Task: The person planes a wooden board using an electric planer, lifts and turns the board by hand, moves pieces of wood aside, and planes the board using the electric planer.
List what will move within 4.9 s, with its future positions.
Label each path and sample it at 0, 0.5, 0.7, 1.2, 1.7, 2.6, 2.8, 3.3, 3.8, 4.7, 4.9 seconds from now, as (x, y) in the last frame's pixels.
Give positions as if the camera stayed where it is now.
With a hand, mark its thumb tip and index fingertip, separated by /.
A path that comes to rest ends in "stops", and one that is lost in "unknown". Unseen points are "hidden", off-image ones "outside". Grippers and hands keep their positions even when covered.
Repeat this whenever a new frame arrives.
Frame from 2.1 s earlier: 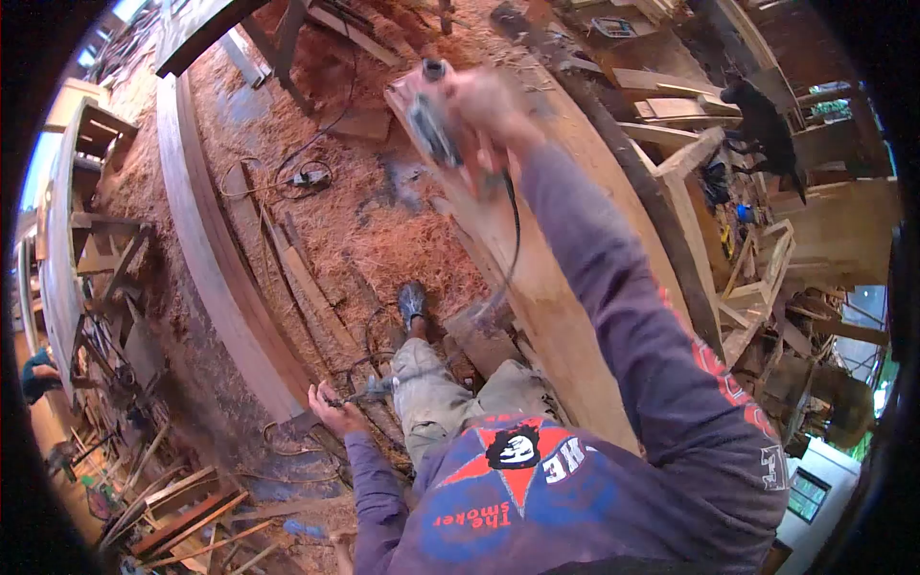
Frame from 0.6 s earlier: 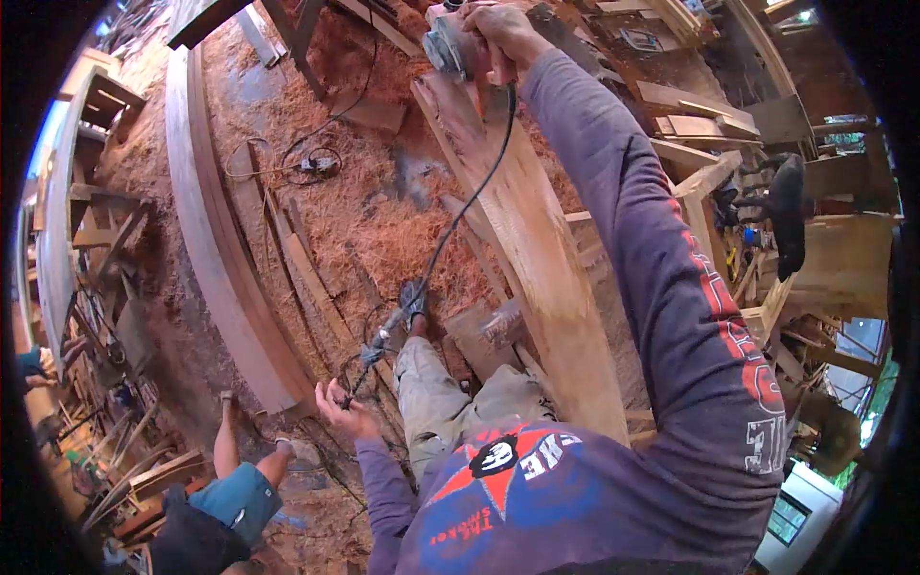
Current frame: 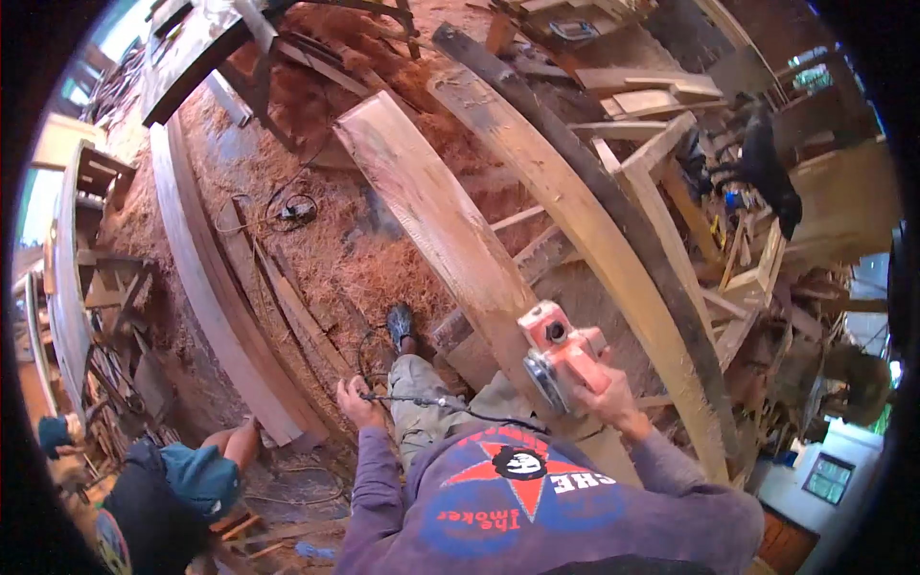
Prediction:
orange electric planer: (563, 359) (403, 136) (369, 91) (511, 274) (471, 198) (549, 295) (529, 270) (379, 92) (526, 270) (384, 103) (449, 178)
black power cord: (438, 404) (370, 344) (318, 288) (418, 204) stops
left hand: (358, 381)/(352, 379) (332, 398)/(328, 392) (327, 396)/(317, 391) (358, 430)/(340, 418) (464, 171)/(464, 163) (535, 276)/(541, 261) (521, 253)/(522, 235) (377, 53)/(370, 49) (513, 258)/(517, 237) (379, 62)/(369, 50) (434, 151)/(433, 140)
right hand: (572, 385)/(574, 358) (408, 130)/(397, 118) (361, 69)/(361, 70) (510, 274)/(510, 266) (461, 202)/(472, 196) (556, 315)/(554, 269) (539, 304)/(541, 272) (375, 64)/(381, 69) (524, 287)/(523, 254) (376, 87)/(377, 79) (445, 175)/(436, 156)

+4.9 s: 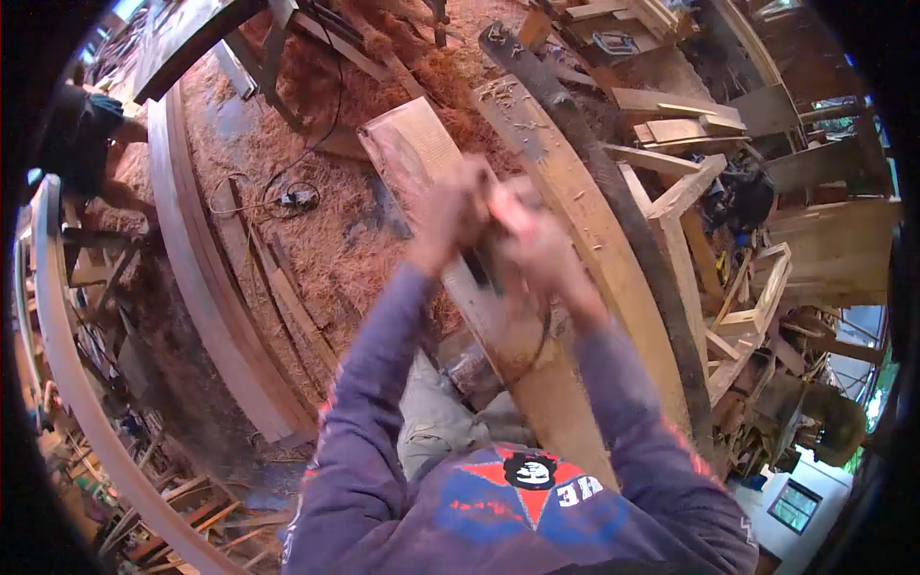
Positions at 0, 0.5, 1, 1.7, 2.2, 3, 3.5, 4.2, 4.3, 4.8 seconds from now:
orange electric planer: (503, 230) (539, 306) (420, 111) (526, 358) (391, 126) (495, 331) (372, 138) (533, 389) (500, 332) (380, 140)
left hand: (487, 191)/(486, 178) (535, 274)/(528, 257) (421, 62)/(412, 42) (518, 342)/(513, 314) (384, 67)/(376, 55) (488, 304)/(480, 291) (361, 80)/(354, 65) (523, 374)/(520, 349) (494, 314)/(485, 283) (370, 81)/(362, 72)
right hand: (502, 230)/(494, 205) (535, 333)/(537, 296) (415, 97)/(415, 92) (525, 401)/(527, 359) (380, 107)/(382, 101) (490, 363)/(496, 336) (364, 112)/(366, 108) (532, 430)/(538, 385) (495, 367)/(500, 313) (367, 99)/(371, 102)

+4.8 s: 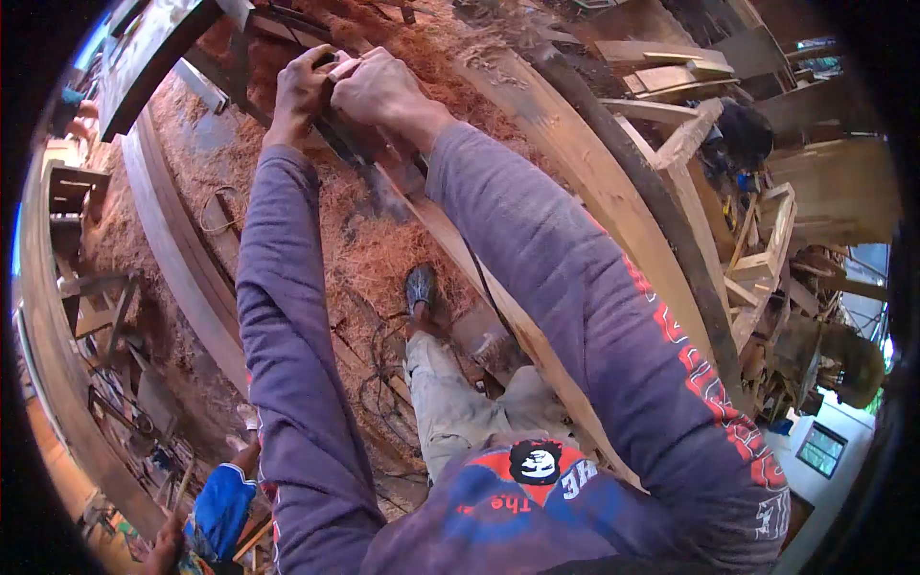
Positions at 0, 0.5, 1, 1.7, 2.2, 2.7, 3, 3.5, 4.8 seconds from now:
orange electric planer: (365, 122) (591, 383) (420, 141) (584, 356) (447, 181) (409, 147) (575, 377) (401, 163) (435, 148)
left hand: (344, 62)/(334, 56) (579, 369)/(578, 342) (407, 85)/(400, 66) (569, 334)/(563, 303) (427, 137)/(421, 119) (388, 100)/(382, 84) (555, 359)/(550, 330) (390, 118)/(380, 100) (428, 103)/(419, 83)
right hand: (343, 80)/(348, 84) (594, 416)/(594, 384) (408, 126)/(404, 106) (581, 382)/(583, 341) (441, 195)/(438, 163) (400, 140)/(397, 127) (572, 407)/(573, 367) (397, 168)/(390, 147) (437, 142)/(434, 132)

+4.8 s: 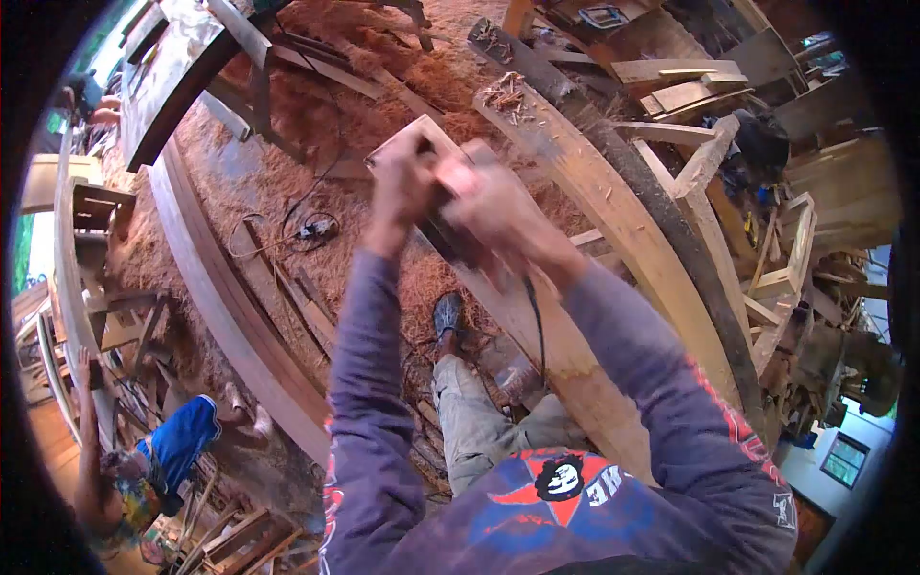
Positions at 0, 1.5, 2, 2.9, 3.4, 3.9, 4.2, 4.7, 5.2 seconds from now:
orange electric planer: (457, 201) (408, 113) (629, 367) (428, 117) (622, 394) (453, 141) (413, 123) (575, 379) (401, 136)
left hand: (449, 156)/(439, 135) (396, 68)/(388, 55) (611, 341)/(613, 323) (420, 77)/(409, 68) (603, 384)/(605, 355) (444, 100)/(433, 81) (400, 71)/(392, 59) (561, 371)/(555, 340) (389, 90)/(381, 85)
right hand: (458, 198)/(455, 186) (402, 121)/(402, 79) (629, 406)/(632, 363) (435, 120)/(435, 76) (622, 436)/(623, 403) (460, 156)/(456, 115) (412, 112)/(409, 87) (579, 432)/(582, 410) (384, 141)/(392, 123)

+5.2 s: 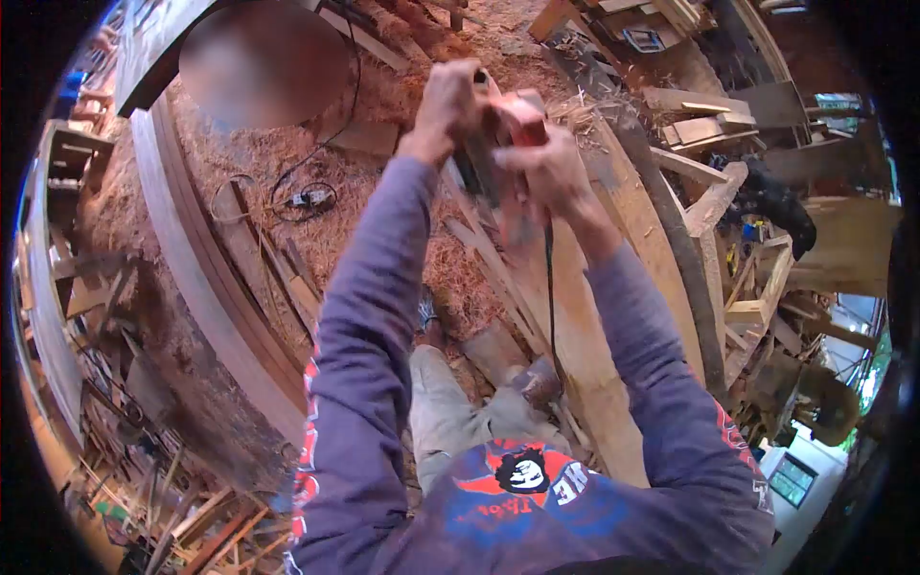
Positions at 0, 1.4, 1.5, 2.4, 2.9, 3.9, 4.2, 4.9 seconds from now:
orange electric planer: (506, 147) (526, 183) (558, 264) (533, 558) (369, 488) (283, 408) (243, 382) hidden
long reddish wooden board: (575, 331) (575, 331) (575, 331) (575, 331) (575, 331) (639, 448) (635, 446) (679, 473)
left hand: (495, 89)/(485, 80) (352, 363)/(349, 358) (336, 419)/(330, 413) (415, 197)/(405, 182) (511, 206)/(505, 208) (448, 155)/(491, 204) (642, 113)/(725, 260) unknown
right hand: (502, 154)/(502, 131) (536, 200)/(542, 172) (561, 297)/(568, 269) (535, 556)/(544, 550) (407, 487)/(409, 490) (304, 415)/(310, 423) (287, 364)/(289, 371) (248, 338)/(242, 341)

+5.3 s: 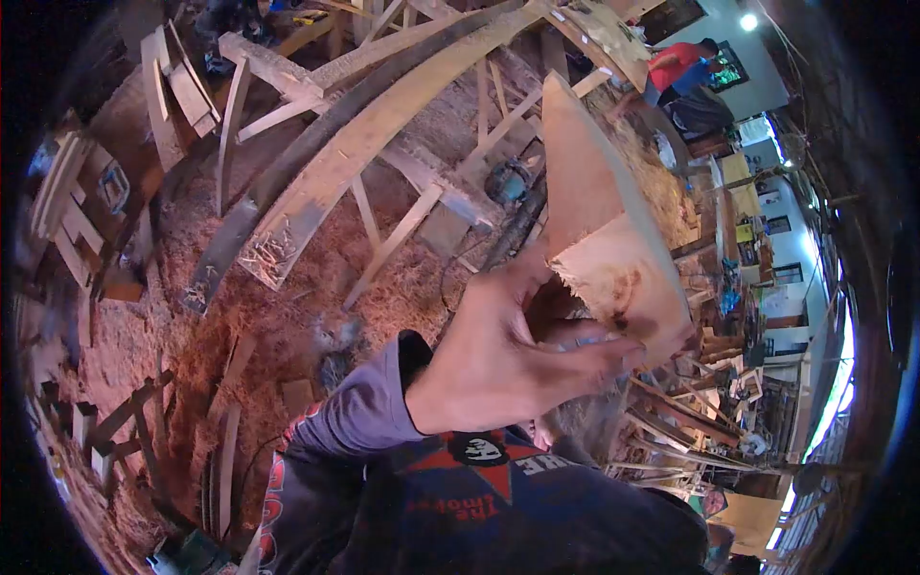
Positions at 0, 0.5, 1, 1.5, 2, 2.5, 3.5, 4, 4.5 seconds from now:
orange electric planer: hidden hidden (535, 422) (516, 426) (481, 452) (450, 469) (456, 418) (473, 427) (444, 460)
long reddish wooden board: (598, 201) (596, 174) (635, 189) (730, 253) (730, 275) (733, 281) (666, 141) (594, 168) (503, 166)
left hand: (618, 362)/(611, 260) (621, 341)/(605, 271) (645, 353)/(628, 290) (661, 370)/(679, 312) (653, 392)/(682, 329) (645, 374)/(683, 299) outside/(601, 63) (491, 171)/(486, 190) (413, 268)/(414, 256)
right hand: (521, 432)/(523, 432) (520, 427)/(520, 424) (516, 421)/(515, 414) (514, 430)/(514, 420) (479, 454)/(480, 449) (448, 474)/(449, 473) (468, 414)/(470, 419) (478, 419)/(481, 422) (456, 459)/(458, 457)

